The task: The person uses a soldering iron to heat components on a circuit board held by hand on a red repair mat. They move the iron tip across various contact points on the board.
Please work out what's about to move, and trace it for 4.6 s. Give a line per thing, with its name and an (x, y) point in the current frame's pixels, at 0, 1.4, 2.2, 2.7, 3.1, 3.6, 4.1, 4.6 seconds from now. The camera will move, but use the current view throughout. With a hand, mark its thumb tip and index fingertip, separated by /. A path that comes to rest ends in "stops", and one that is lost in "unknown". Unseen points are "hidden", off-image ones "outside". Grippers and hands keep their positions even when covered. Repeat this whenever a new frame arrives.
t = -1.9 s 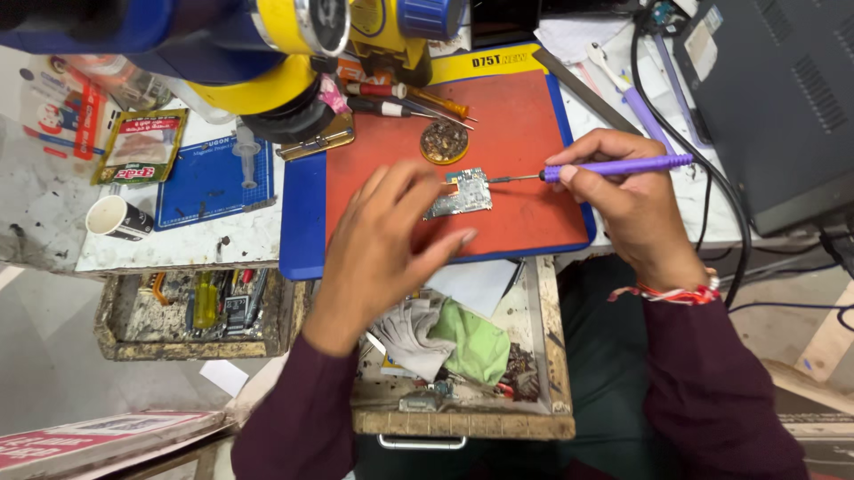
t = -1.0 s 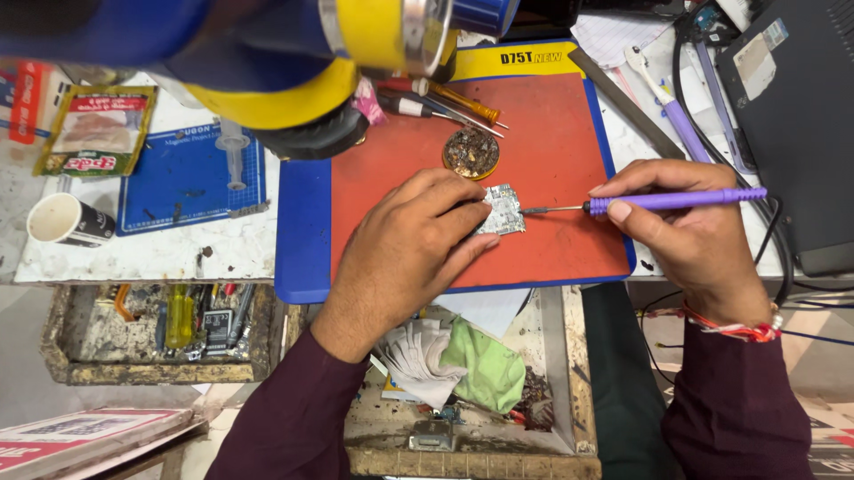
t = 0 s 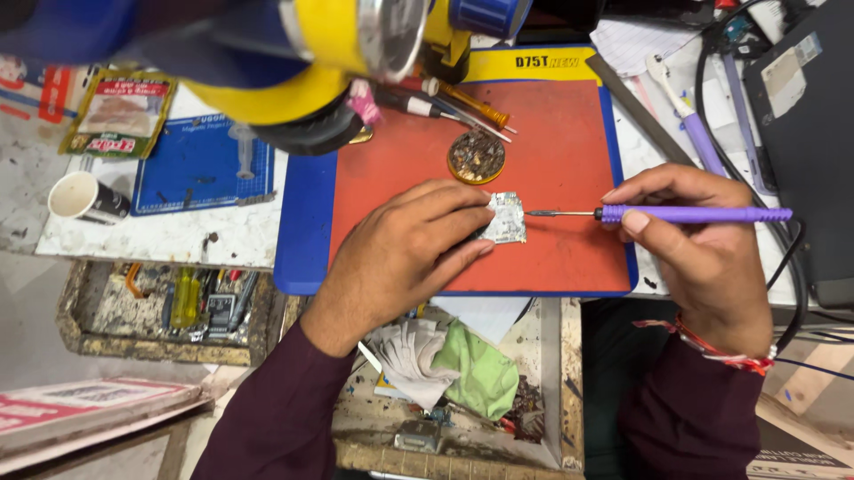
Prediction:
purple soldering iron: (659, 213) (663, 241) stops
right hand: (625, 215)/(612, 200) (624, 235)/(620, 217) (624, 232)/(621, 221) (627, 234)/(622, 223) stops

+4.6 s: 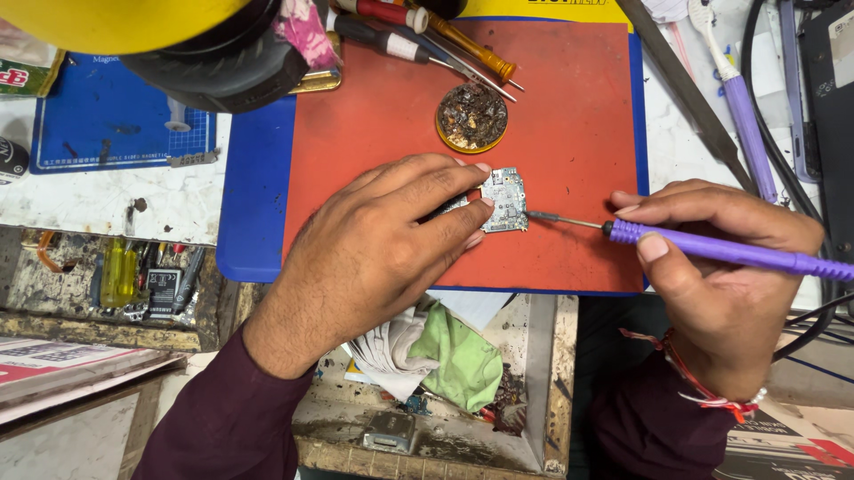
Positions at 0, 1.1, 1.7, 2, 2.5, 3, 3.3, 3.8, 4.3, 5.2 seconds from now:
left hand: (472, 242)/(482, 206) (463, 239)/(488, 194) (474, 237)/(474, 189) (472, 237)/(477, 190) (483, 245)/(471, 174) (475, 247)/(474, 177) (475, 246)/(489, 176) (477, 266)/(496, 182) (478, 254)/(507, 176) (476, 257)/(499, 179)
right hand: (641, 233)/(638, 215) (653, 235)/(640, 224) (647, 241)/(637, 228) (649, 246)/(636, 231) (645, 250)/(634, 234) (652, 250)/(640, 237) stops

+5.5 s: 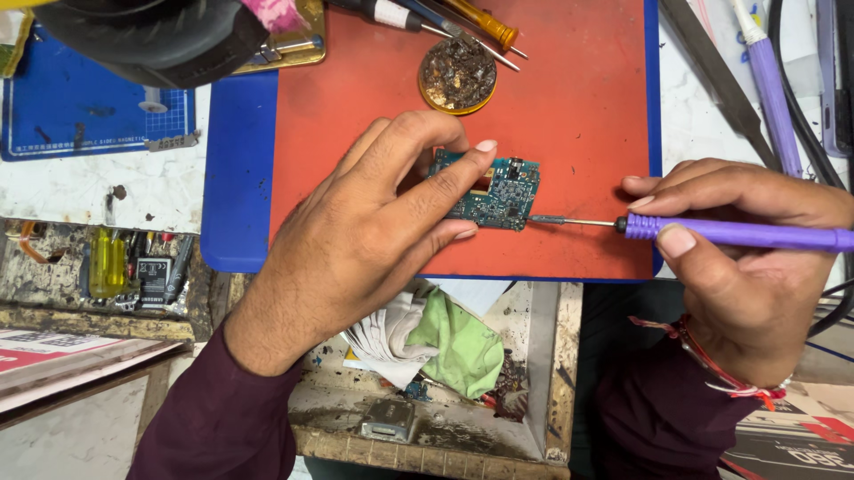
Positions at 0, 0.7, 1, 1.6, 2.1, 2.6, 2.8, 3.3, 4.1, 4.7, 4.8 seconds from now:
purple soldering iron: (706, 231) (704, 233) (706, 231) (704, 233) (706, 233) (707, 234) (707, 234) (702, 236) (704, 233) (682, 261) (677, 272)
small circuit board: (490, 191) (490, 190) (490, 189) (491, 190) (493, 190) (491, 191) (488, 191) (480, 191) (483, 189) (459, 214) (460, 214)
left hand: (471, 239)/(495, 154) (473, 237)/(493, 152) (473, 238)/(493, 154) (473, 239)/(497, 154) (472, 242)/(492, 156) (470, 242)/(494, 156) (473, 237)/(491, 151) (476, 237)/(476, 158) (476, 237)/(480, 152) (486, 272)/(455, 159) (494, 288)/(455, 157)
right hand: (664, 225)/(654, 211) (664, 226)/(657, 211) (665, 222)/(658, 211) (667, 226)/(658, 214) (669, 228)/(660, 216) (673, 230)/(658, 219) (678, 233)/(660, 221) (659, 230)/(654, 218) (668, 225)/(662, 213) (641, 240)/(644, 206) (628, 247)/(634, 210)

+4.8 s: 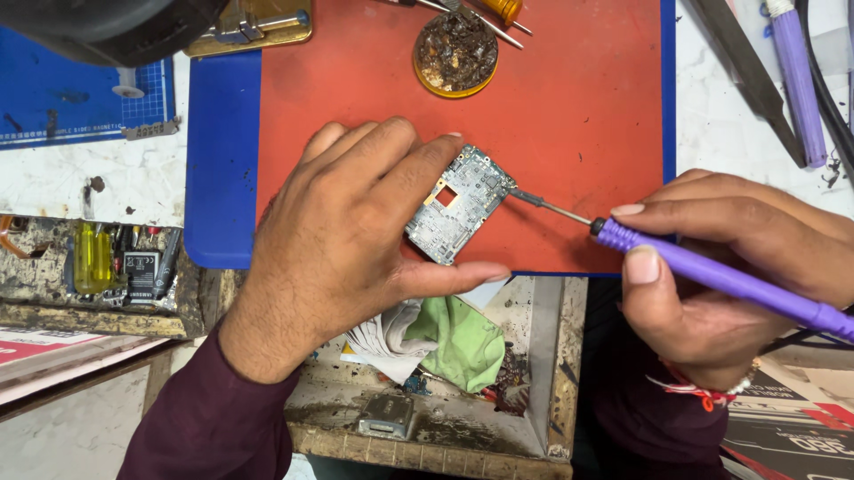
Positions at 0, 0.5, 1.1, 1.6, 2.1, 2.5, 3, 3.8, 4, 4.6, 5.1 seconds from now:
purple soldering iron: (687, 264) (675, 257) stops
right hand: (635, 237)/(642, 198) (618, 229)/(629, 195) (622, 222)/(631, 196) (614, 217)/(627, 197) (613, 231)/(620, 200) stops

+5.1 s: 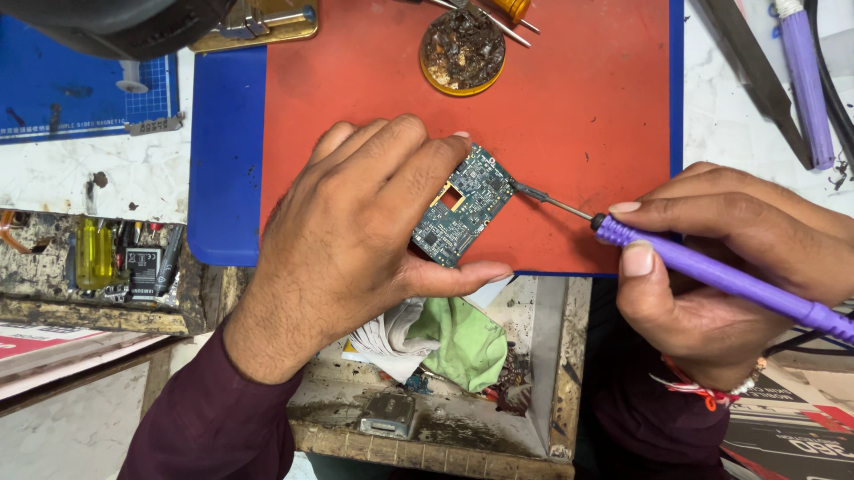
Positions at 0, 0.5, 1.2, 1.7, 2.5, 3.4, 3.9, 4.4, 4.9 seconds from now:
purple soldering iron: (686, 261) (684, 261) (680, 258) (676, 256) (678, 257) (673, 257) (674, 257) (671, 257) (666, 256)
right hand: (622, 227)/(634, 200) (627, 234)/(639, 200) (620, 231)/(629, 195) (614, 224)/(626, 188) (612, 214)/(622, 192) (609, 215)/(621, 190) (608, 217)/(618, 192) (604, 217)/(616, 187) (600, 218)/(610, 185)

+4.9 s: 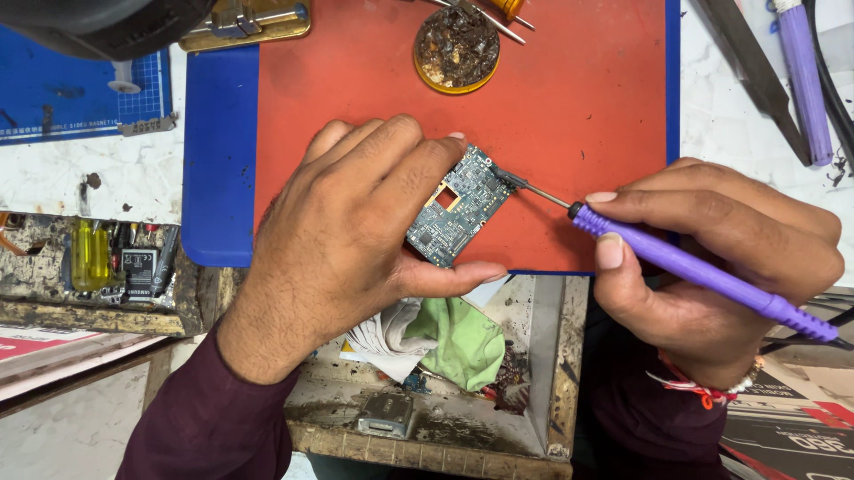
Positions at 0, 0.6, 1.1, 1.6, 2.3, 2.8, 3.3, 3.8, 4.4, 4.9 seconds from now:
purple soldering iron: (663, 255) (665, 253) (663, 252) (663, 251) (660, 250) (657, 248) (662, 249) (658, 247) (663, 252) (687, 213)
left hand: (488, 285)/(452, 144) (490, 283)/(454, 146) (493, 288)/(453, 154) (491, 289)/(455, 157) (493, 288)/(453, 154) (489, 288)/(453, 155) (492, 288)/(455, 157) (491, 289)/(453, 153) (494, 292)/(453, 153) (501, 290)/(472, 117)
right hand: (598, 216)/(607, 183) (602, 211)/(613, 182) (600, 213)/(611, 184) (598, 214)/(605, 182) (598, 212)/(607, 180) (597, 210)/(606, 179) (598, 212)/(604, 180) (593, 210)/(600, 178) (591, 206)/(602, 180) (640, 180)/(651, 148)

